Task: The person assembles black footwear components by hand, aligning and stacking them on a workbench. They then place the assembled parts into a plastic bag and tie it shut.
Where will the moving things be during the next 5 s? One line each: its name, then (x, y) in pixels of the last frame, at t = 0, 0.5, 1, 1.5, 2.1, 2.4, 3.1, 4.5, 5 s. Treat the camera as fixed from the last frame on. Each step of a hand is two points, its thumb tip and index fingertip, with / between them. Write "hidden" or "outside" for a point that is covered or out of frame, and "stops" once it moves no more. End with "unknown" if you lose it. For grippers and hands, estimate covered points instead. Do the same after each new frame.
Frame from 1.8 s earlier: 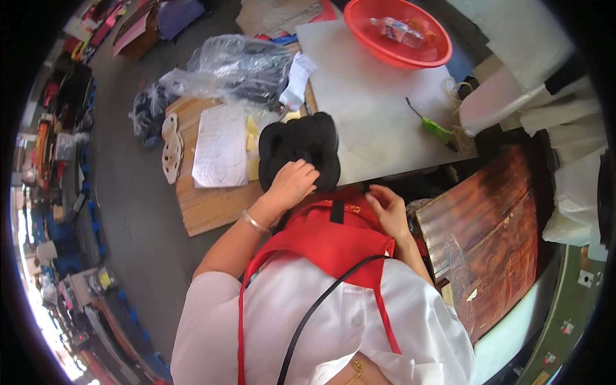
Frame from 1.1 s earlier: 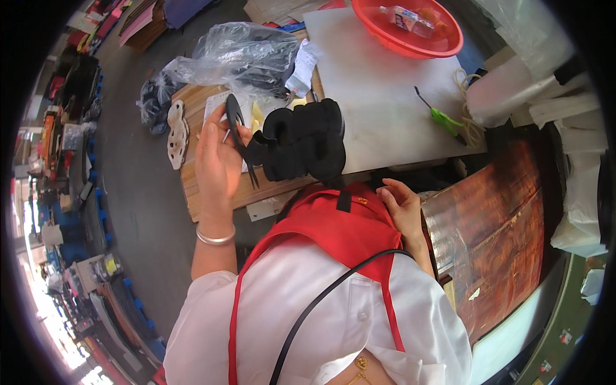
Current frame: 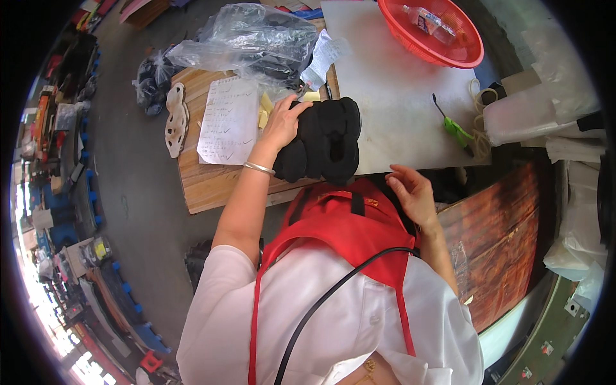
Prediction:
flat black foam shoe piece: (292, 149) (290, 136) (290, 136) (290, 136) (290, 136) (290, 136) (290, 136) hidden hidden
green air blow gun: (456, 132) (446, 124) (448, 123) (418, 147) (391, 138) (396, 148) (388, 135) (442, 151) (442, 151)
left hand: (294, 118)/(307, 102) (287, 124)/(294, 98) (271, 156)/(253, 142) (330, 148)/(310, 120) (330, 150)/(305, 123) (328, 151)/(305, 124) (325, 153)/(302, 125) (593, 149)/(587, 128) (555, 111)/(547, 101)
right hand: (390, 179)/(391, 168) (445, 133)/(448, 112) (453, 134)/(454, 111) (424, 152)/(419, 130) (396, 154)/(381, 129) (403, 160)/(385, 136) (388, 145)/(378, 123) (459, 199)/(464, 187) (443, 202)/(449, 189)

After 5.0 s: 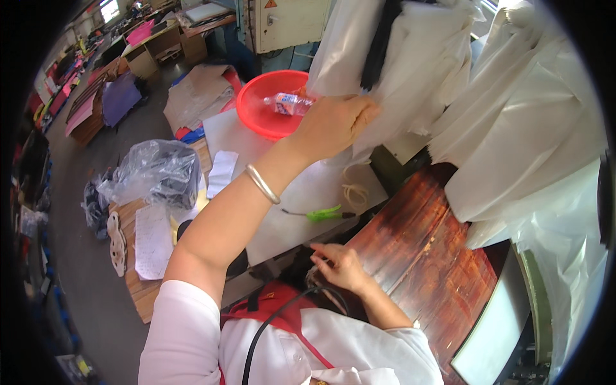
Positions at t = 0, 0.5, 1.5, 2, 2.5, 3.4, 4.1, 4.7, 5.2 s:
clear plastic bag: (390, 106) (363, 138) (142, 338) (145, 344) (134, 328) (135, 322) (142, 321) (133, 301) (167, 270)
left hand: (369, 116)/(358, 115) (331, 169)/(326, 167) (140, 332)/(137, 322) (149, 339)/(150, 338) (147, 311)/(150, 310) (136, 314)/(142, 304) (126, 315)/(128, 319) (109, 273)/(112, 273) (137, 250)/(136, 248)
right hand: (315, 259)/(315, 246) (304, 276)/(305, 263) (147, 336)/(155, 336) (145, 320)/(130, 311) (141, 320)/(147, 310) (133, 301)/(140, 302) (164, 313)/(164, 306) (193, 323)/(192, 309) (228, 292)/(225, 280)

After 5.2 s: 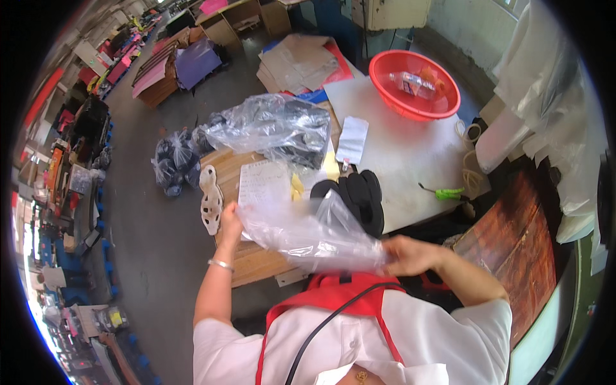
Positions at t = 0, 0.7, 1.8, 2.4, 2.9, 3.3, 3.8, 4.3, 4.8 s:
stack of black foam shoe parts: (351, 200) (351, 200) (351, 200) (351, 200) (347, 213) (349, 219) (353, 215) (353, 217) (338, 226)
clear plastic bag: (308, 231) (339, 189) (348, 216) (349, 214) (351, 218) (352, 224) (354, 216) (354, 217) (338, 225)
left hand: (249, 207)/(249, 205) (290, 208)/(292, 210) (296, 219)/(305, 217) (306, 198)/(308, 199) (308, 191)/(311, 193) (310, 203)/(308, 211) (312, 210)/(308, 211) (314, 205)/(311, 208) (310, 220)/(311, 223)
right hand: (387, 256)/(379, 244) (390, 201)/(391, 186) (401, 207)/(390, 209) (387, 186)/(384, 191) (390, 194)/(383, 198) (391, 204)/(387, 208) (388, 202)/(386, 204) (379, 196)/(371, 198) (375, 200)/(365, 203)

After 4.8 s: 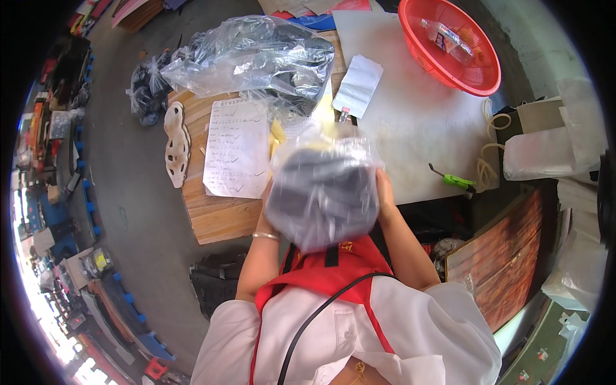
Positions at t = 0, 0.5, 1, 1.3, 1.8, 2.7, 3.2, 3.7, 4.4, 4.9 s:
stack of black foam shoe parts: (322, 193) (303, 176) (304, 185) (304, 185) (304, 185) (306, 187) (291, 184) (297, 194) (314, 222) (304, 224)
clear plastic bag: (322, 188) (296, 228) (304, 205) (309, 198) (274, 214) (311, 178) (303, 177) (308, 192) (326, 225) (293, 214)
clear plastic bag filled with black parts: (265, 63) (265, 63) (265, 63) (265, 63) (265, 63) (265, 63) (289, 66) (292, 55) (202, 195) (207, 221)
left hand: (289, 178)/(290, 180) (264, 190)/(261, 202) (246, 205)/(258, 190) (299, 250)/(299, 231) (311, 231)/(317, 213) (201, 97)/(191, 96) (266, 50)/(258, 39) outside/(275, 1) (113, 152)/(109, 134) (184, 198)/(182, 197)
right hand: (372, 168)/(359, 167) (345, 202)/(332, 202) (371, 182)/(369, 167) (320, 131)/(327, 124) (323, 257)/(329, 245) (342, 163)/(326, 160) (298, 187)/(305, 183) (336, 190)/(323, 210) (367, 212)/(353, 235) (259, 222)/(267, 197)

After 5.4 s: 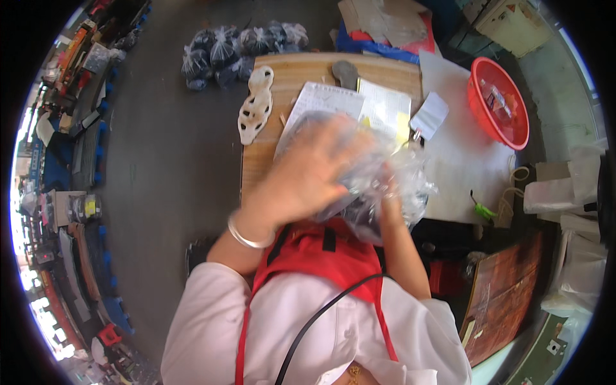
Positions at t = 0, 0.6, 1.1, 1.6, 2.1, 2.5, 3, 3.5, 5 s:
stack of black foam shoe parts: (380, 207) (371, 208) (390, 201) (387, 210) (410, 208) (386, 214) (404, 208) (392, 210) (396, 205)
clear plastic bag: (390, 193) (382, 199) (389, 203) (399, 210) (395, 208) (381, 201) (397, 204) (389, 200) (391, 197)
clear plastic bag filled with black parts: (318, 159) (310, 160) (313, 164) (320, 175) (313, 183) (310, 182) (324, 184) (320, 192) (314, 181)
left hand: (343, 189)/(356, 145) (356, 180)/(361, 151) (344, 169)/(351, 165) (308, 161)/(307, 171) (375, 207)/(384, 185) (357, 204)/(367, 190) (356, 204)/(362, 190) (348, 184)/(349, 177) (384, 188)/(379, 185)
right hand: (385, 170)/(377, 161) (371, 192)/(366, 176) (368, 214)/(376, 199) (449, 194)/(431, 213) (357, 202)/(369, 189) (372, 222)/(415, 173) (353, 203)/(358, 186) (380, 179)/(378, 165) (358, 210)/(349, 194)

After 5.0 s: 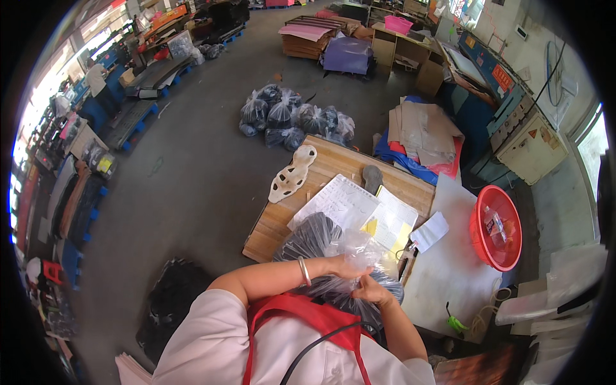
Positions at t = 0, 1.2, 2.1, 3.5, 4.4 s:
left hand: (370, 279)/(367, 276) (362, 278)/(362, 272) (368, 275)/(371, 261) (367, 286)/(363, 267) (354, 274)/(353, 267)
right hand: (341, 290)/(339, 276) (360, 277)/(370, 262) (348, 293)/(348, 280) (344, 281)/(348, 268) (353, 290)/(361, 271)

